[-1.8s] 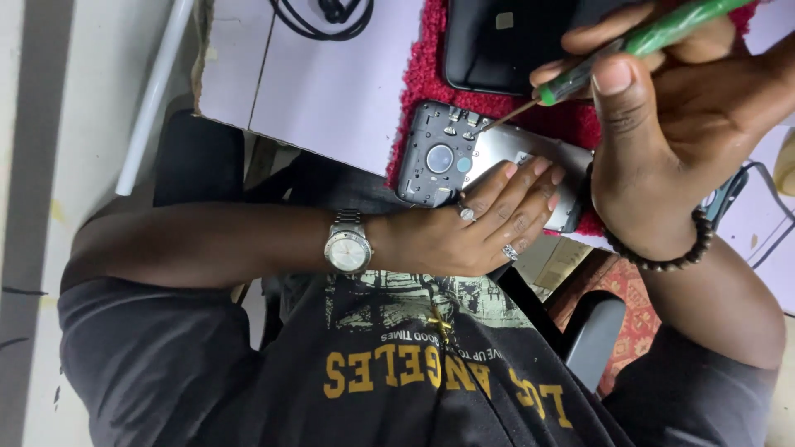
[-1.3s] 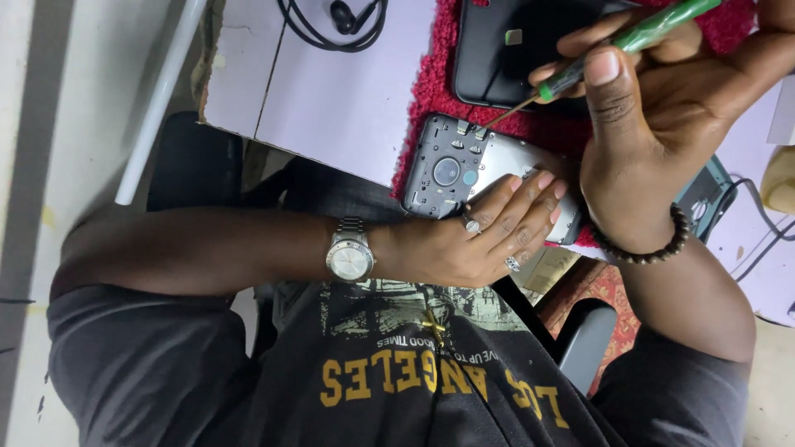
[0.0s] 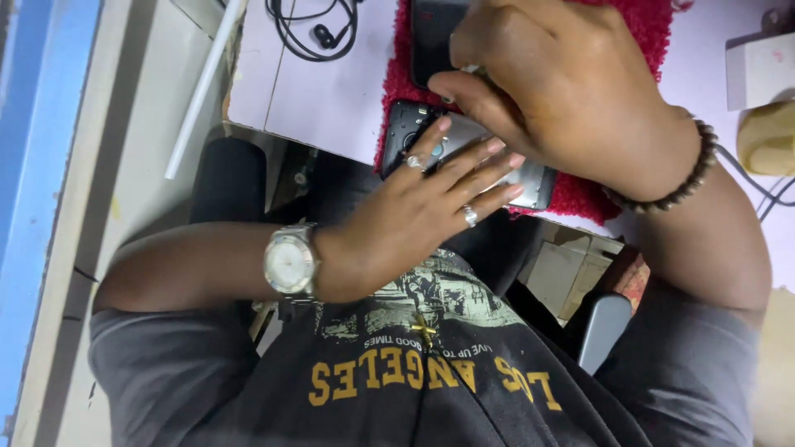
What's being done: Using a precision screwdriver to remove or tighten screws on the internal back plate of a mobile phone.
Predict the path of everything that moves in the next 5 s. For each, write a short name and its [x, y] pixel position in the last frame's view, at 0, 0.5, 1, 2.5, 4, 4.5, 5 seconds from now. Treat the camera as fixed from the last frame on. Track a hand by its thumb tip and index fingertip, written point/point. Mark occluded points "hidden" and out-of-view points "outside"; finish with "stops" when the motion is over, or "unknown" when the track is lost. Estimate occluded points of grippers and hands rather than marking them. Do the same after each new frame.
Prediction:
green precision screwdriver: [475, 68] [469, 83] [476, 79] [486, 56] [565, 2] hidden hidden
left hand: [434, 211]/[520, 180] [435, 214]/[482, 171] [438, 216]/[483, 170] stops
right hand: [439, 78]/[464, 48] [468, 98]/[469, 44] [463, 93]/[483, 25] [445, 102]/[502, 4] outside/[588, 4] unknown

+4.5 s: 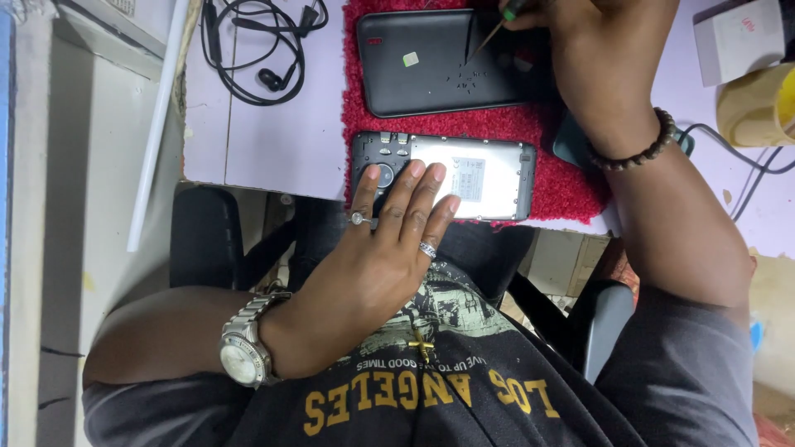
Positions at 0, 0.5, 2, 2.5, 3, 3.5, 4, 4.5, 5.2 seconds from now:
green precision screwdriver: hidden hidden [371, 97] [369, 110] [358, 128] [366, 124] [380, 101] [382, 86] outside
left hand: [415, 238]/[460, 196] [423, 241]/[460, 193] [419, 240]/[454, 191] [422, 239]/[453, 190] [429, 240]/[454, 192] [426, 240]/[451, 190] [423, 237]/[456, 191] [420, 237]/[456, 191] [491, 204]/[500, 177]

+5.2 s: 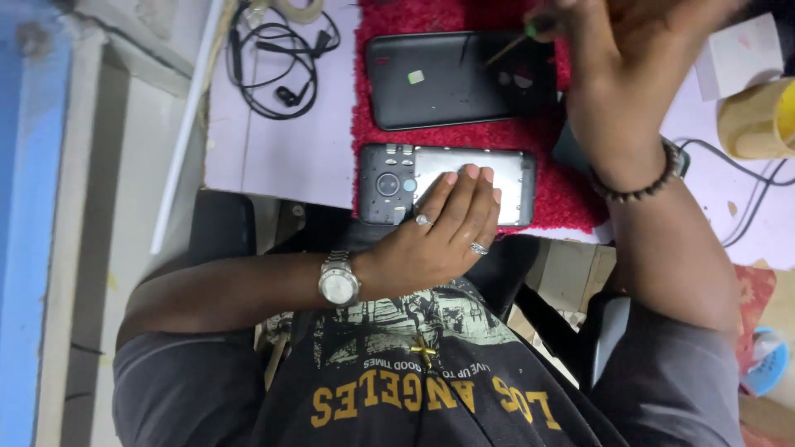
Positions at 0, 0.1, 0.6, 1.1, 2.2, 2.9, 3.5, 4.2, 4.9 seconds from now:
green precision screwdriver: [539, 25] [532, 26] [520, 31] [520, 37] [485, 114] [457, 145] [460, 161] [452, 155] [445, 148]
left hand: [490, 214]/[498, 189] [494, 223]/[503, 190] [493, 231]/[501, 189] [494, 224]/[499, 186] [499, 224]/[493, 186] [494, 223]/[491, 190] [483, 232]/[489, 194] [481, 231]/[478, 207] [483, 236]/[487, 198]
right hand: outside outside outside outside [462, 106]/[548, 65] [444, 173]/[467, 112] [418, 188]/[459, 130] [420, 198]/[445, 118] [400, 180]/[432, 93]

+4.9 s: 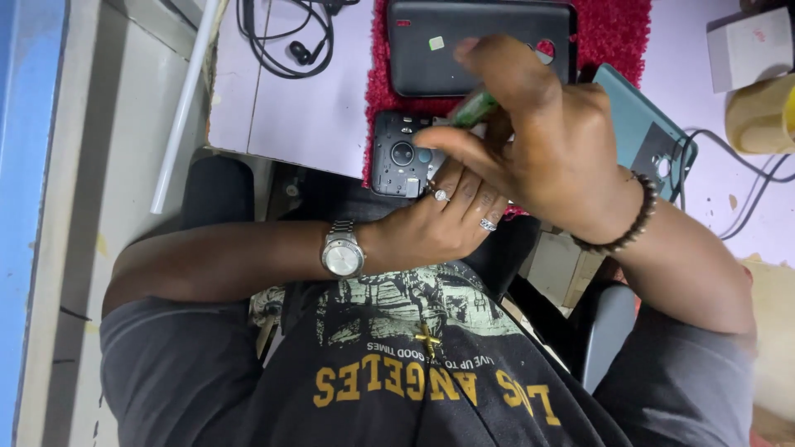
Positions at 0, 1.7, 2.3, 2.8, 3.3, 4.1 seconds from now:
green precision screwdriver: [471, 110] outside [525, 8] [549, 28] [511, 98] [479, 144]
left hand: [496, 210]/[502, 172] [506, 198]/[523, 163] [504, 211]/[522, 162] [507, 212]/[517, 162] [495, 209]/[515, 191] [488, 209]/[509, 196]
right hand: [420, 144]/[463, 49] outside outside [518, 31]/outside [458, 127]/[573, 46] [461, 156]/[520, 79]

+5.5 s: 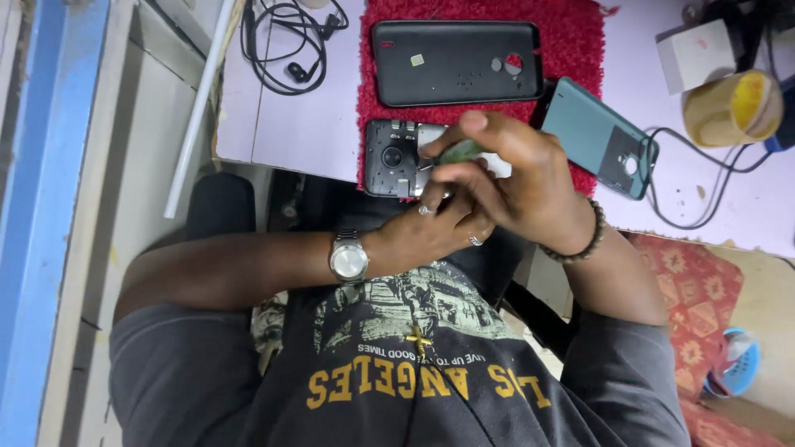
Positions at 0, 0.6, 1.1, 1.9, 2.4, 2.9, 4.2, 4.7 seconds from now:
green precision screwdriver: [460, 151] [458, 146] [455, 140] [493, 98] [517, 18] [503, 29] [448, 98] [453, 121]
left hand: [467, 215]/[491, 201] [461, 212]/[493, 209] [466, 209]/[491, 200] [469, 205]/[500, 194] [485, 187]/[506, 185] [490, 186]/[508, 184] [476, 203]/[499, 190] [468, 205]/[497, 196]
right hand: [437, 175]/[467, 114] [422, 180]/[453, 114] [431, 168]/[461, 96] [452, 132]/[518, 45] outside/[524, 8] [502, 4]/[500, 10] [429, 131]/[475, 38] [427, 161]/[481, 68]

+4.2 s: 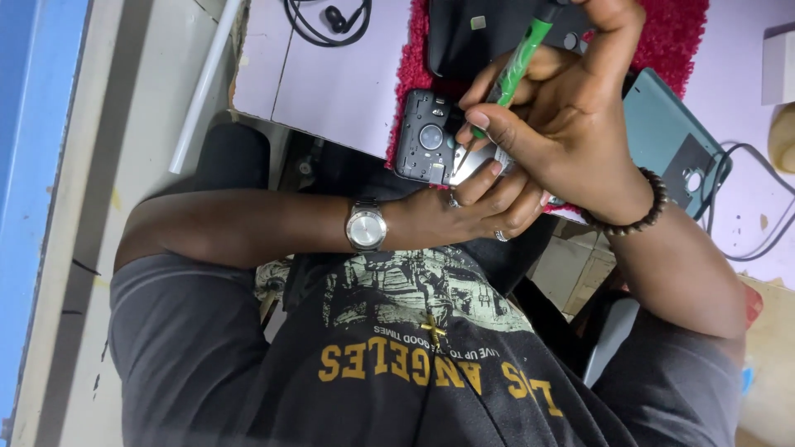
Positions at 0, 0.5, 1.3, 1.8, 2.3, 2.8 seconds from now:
green precision screwdriver: [509, 78] [513, 111] [501, 166] [486, 171] [489, 169] [475, 182]
left hand: [509, 199]/[539, 191] [499, 198]/[534, 194] [484, 192]/[526, 204] [460, 183]/[517, 213] [503, 211]/[528, 198] [476, 193]/[515, 206]
right hand: [475, 114]/[564, 6] [468, 150]/[572, 51] [485, 193]/[495, 149] [457, 195]/[472, 159] [474, 187]/[509, 150] [460, 195]/[480, 169]

